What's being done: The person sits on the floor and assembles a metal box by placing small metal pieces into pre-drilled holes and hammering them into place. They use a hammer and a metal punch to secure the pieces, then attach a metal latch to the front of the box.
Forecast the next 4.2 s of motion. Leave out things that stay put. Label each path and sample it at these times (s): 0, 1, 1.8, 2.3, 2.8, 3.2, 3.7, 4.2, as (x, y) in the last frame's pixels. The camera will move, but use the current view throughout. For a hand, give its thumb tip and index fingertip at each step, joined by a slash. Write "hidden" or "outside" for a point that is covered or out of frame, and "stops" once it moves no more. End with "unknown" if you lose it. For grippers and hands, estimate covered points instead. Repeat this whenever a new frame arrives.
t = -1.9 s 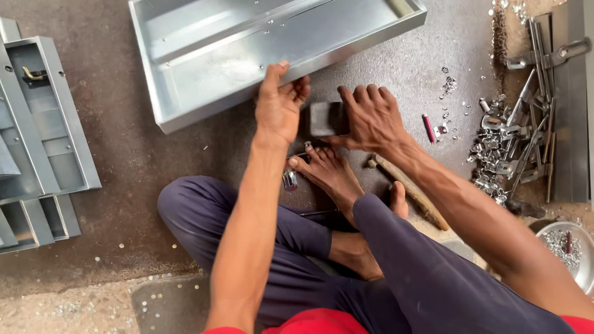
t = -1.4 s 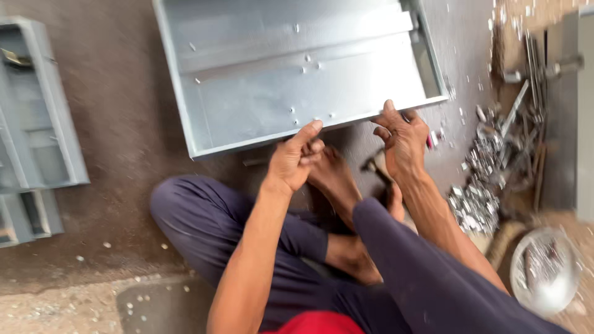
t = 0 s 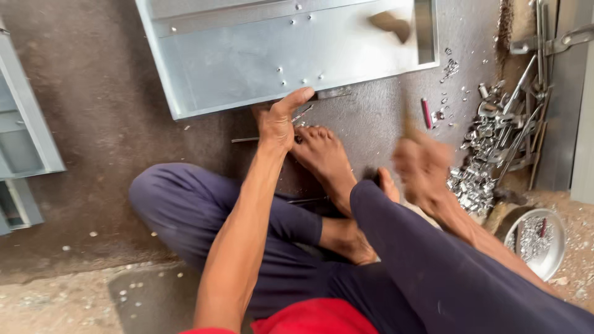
galvanized metal tray panel with inner rib: (288, 28) (327, 2) (350, 17) (345, 25) (347, 17) outside stops
wooden-handled ball-peen hammer: (407, 88) (453, 15) (428, 73) (409, 101) (420, 131) (453, 128) stops
small shiny latch catch: (438, 116) (438, 116) (438, 116) (438, 116) (438, 116) (433, 116) (383, 107) (386, 99)
left hand: (306, 95)/(286, 72) (331, 77)/(328, 74) (320, 91)/(299, 67) (319, 88)/(300, 69) (319, 84)/(307, 88) (441, 116)/(455, 97) (394, 112)/(390, 100) (386, 107)/(386, 102)
right hand: (366, 136)/(365, 145) (383, 79)/(406, 68) (398, 136)/(397, 147) (404, 157)/(403, 153) (406, 170)/(411, 176) (448, 113)/(454, 110) (453, 80)/(461, 70) (400, 109)/(402, 104)

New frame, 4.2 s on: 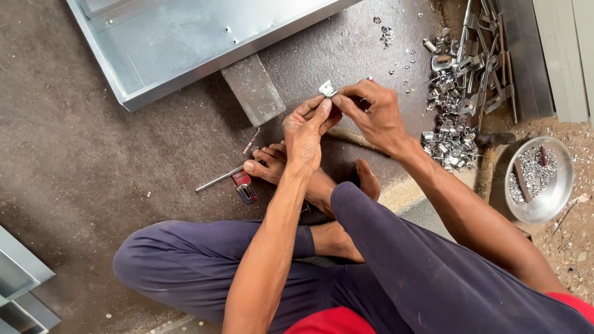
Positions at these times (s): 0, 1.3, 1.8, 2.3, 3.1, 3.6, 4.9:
galvanized metal tray panel with inner rib: (195, 23) (212, 2) (185, 10) (144, 21) (259, 41) (244, 70) (260, 72)
wooden-handled ball-peen hammer: (353, 138) (353, 138) (353, 138) (353, 138) (353, 138) (353, 138) (303, 157)
small shiny latch catch: (328, 90) (288, 87) (255, 62) (197, 19) hidden hidden hidden
left hand: (324, 103)/(325, 96) (208, 57)/(201, 5) unknown
right hand: (337, 102)/(338, 96) (305, 90)/(301, 73) outside outside (277, 70)/(284, 75) (324, 115)/(335, 105) (346, 157)/(347, 155)

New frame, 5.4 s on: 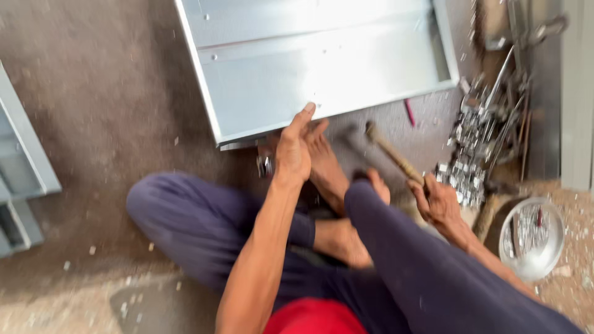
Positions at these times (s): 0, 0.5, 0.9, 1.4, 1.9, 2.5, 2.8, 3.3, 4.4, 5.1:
galvanized metal tray panel with inner rib: (316, 51) outside (336, 33) (341, 26) (340, 39) (342, 35) (342, 33) (358, 4) (311, 70) (311, 70)
wooden-handled ball-peen hammer: (397, 160) (398, 137) (398, 137) (388, 151) (372, 120) (383, 112) (375, 119) (387, 137) (403, 179) (403, 179)
rectangular steel block: hidden (310, 81) (310, 92) (308, 107) (308, 107) (308, 107) (308, 107) (308, 107) hidden hidden
metal latch bolt with hasp: (265, 158) (265, 158) (265, 158) (265, 158) (265, 158) (265, 158) (265, 158) (265, 158) (217, 140) (251, 161)
left hand: (309, 111)/(310, 105) (286, 27)/(285, 32) (301, 90)/(311, 96) (251, 45)/(230, 59) (268, 73)/(246, 71) (265, 70)/(245, 62) (266, 66)/(248, 63) (325, 74)/(308, 44) (227, 128)/(229, 119) (262, 151)/(264, 147)
right hand: (412, 184)/(423, 188) (294, 96)/(301, 66) (332, 99)/(333, 76) (390, 166)/(407, 149) (389, 165)/(384, 169) (401, 146)/(399, 162) (396, 154)/(399, 168) (397, 158)/(405, 147) (415, 171)/(418, 181) (438, 88)/(440, 85)

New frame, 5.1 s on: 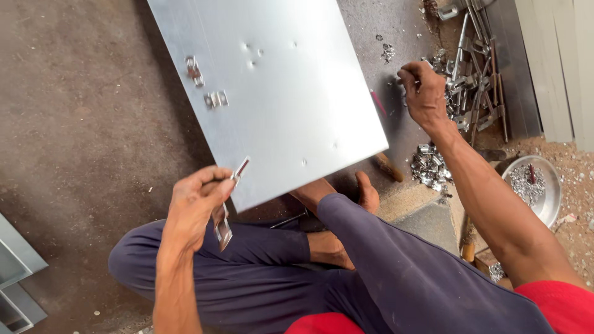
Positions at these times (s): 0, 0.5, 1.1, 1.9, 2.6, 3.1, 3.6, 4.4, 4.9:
galvanized metal tray panel with inner rib: (265, 79) (265, 79) (265, 79) (265, 79) (265, 79) (265, 79) (253, 73) (248, 57) (241, 71)
metal latch bolt with hasp: (221, 199) (252, 117) (211, 81) (222, 83) (225, 84) (224, 85) (212, 83) (307, 124) (297, 134)
left hand: (234, 181)/(236, 175) (296, 100)/(297, 91) (233, 70)/(230, 64) (238, 79)/(234, 75) (239, 76)/(239, 66) (236, 76)/(236, 67) (192, 106)/(176, 92) (254, 138)/(272, 104) (227, 122)/(236, 102)
right hand: (401, 69)/(403, 65) (390, 60)/(389, 56) (395, 53)/(397, 53) (244, 57)/(245, 54) (254, 69)/(255, 59) (247, 73)/(264, 50) (245, 75)/(239, 61) (316, 67)/(286, 65) (297, 90)/(274, 96)

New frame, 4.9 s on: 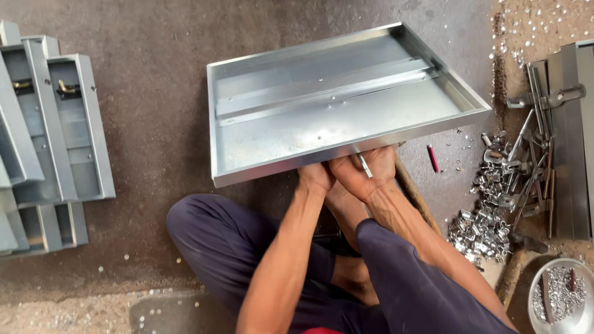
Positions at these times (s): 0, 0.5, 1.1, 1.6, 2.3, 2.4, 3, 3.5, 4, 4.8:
galvanized metal tray panel with inner rib: (334, 100) (305, 58) (309, 108) (311, 107) (314, 98) (312, 103) (357, 95) (352, 93) (354, 97) (354, 89)
wooden-handled ball-peen hammer: (413, 195) (413, 195) (420, 191) (376, 147) (392, 126) (526, 187) (451, 108) (436, 106) (401, 123) (388, 146)
metal latch bolt with hasp: (363, 163) (317, 106) (338, 186) (344, 186) (337, 182) (342, 182) (373, 182) (364, 170) stops
left hand: (304, 136)/(317, 123) (272, 72)/(292, 62) (300, 140)/(315, 132) (304, 141)/(319, 133) (300, 133)/(316, 126) (299, 132)/(316, 126) (325, 142)/(346, 134) (356, 168)/(356, 149) (317, 148)/(362, 124) (318, 145)/(359, 122)
right hand: (375, 128)/(355, 127) (322, 119)/(341, 96) (431, 220)/(440, 216) (398, 191)/(394, 198) (408, 183)/(409, 186) (439, 180)/(434, 185) (429, 163)/(449, 158) (418, 158)/(437, 154) (401, 181)/(400, 192) (387, 195)/(391, 188)

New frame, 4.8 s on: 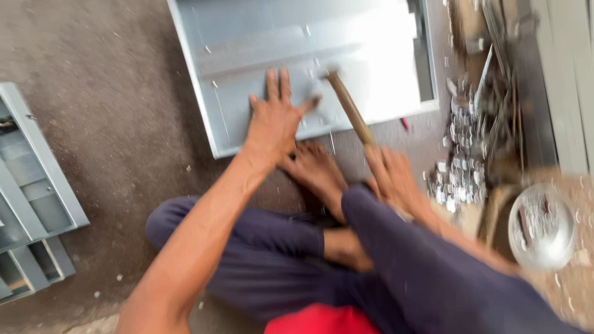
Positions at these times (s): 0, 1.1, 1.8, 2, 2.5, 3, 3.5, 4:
galvanized metal tray panel with inner rib: (306, 60) hidden outside outside hidden hidden hidden hidden
wooden-handled ball-peen hammer: (353, 113) (357, 131) stops
rectangular steel block: hidden (283, 65) (283, 65) (287, 52) (307, 102) hidden hidden hidden
plain galvanized metal tray panel: hidden hidden outside outside outside (290, 71) (267, 77) (267, 77)
right hand: (358, 164)/(363, 155) (297, 169)/(287, 160) (292, 172)/(284, 164) (295, 169)/(285, 163) (279, 155)/(297, 135) (335, 87)/(338, 79) (398, 125)/(403, 122) (470, 137)/(485, 121)

